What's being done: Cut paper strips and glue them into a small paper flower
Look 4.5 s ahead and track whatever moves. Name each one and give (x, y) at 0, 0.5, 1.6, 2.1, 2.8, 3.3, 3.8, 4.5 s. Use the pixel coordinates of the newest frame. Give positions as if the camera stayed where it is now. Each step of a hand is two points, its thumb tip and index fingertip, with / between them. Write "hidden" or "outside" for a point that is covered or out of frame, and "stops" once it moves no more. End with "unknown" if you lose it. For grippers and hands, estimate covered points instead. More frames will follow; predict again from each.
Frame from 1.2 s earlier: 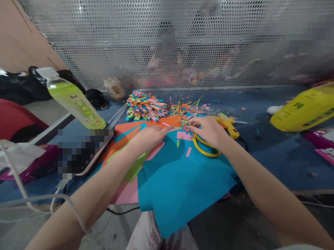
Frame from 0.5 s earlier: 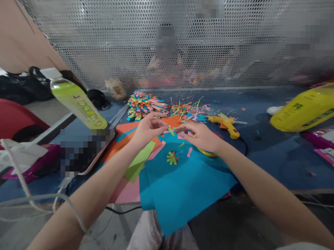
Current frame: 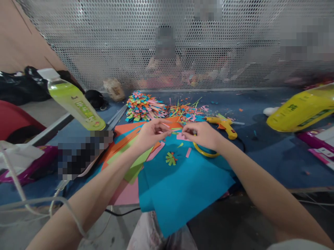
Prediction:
yellow hot glue gun: (222, 124) (218, 123) (194, 106) (193, 107) (192, 108) (193, 107) (220, 111) (226, 122)
small light green paper strip: (176, 130) (176, 129) (171, 127) (170, 127) (170, 126) (171, 126) (175, 128) (170, 123)
left hand: (172, 133)/(171, 124) (172, 133)/(170, 127) (168, 127)/(166, 123) (167, 126)/(165, 123) (167, 126)/(165, 123) (169, 126)/(166, 123) (171, 128)/(168, 124) (167, 125)/(163, 122)
right hand: (185, 134)/(183, 136) (212, 127)/(220, 124) (201, 117)/(202, 104) (202, 117)/(202, 106) (202, 117)/(202, 107) (202, 116)/(203, 106) (217, 116)/(226, 113) (174, 156)/(175, 140)

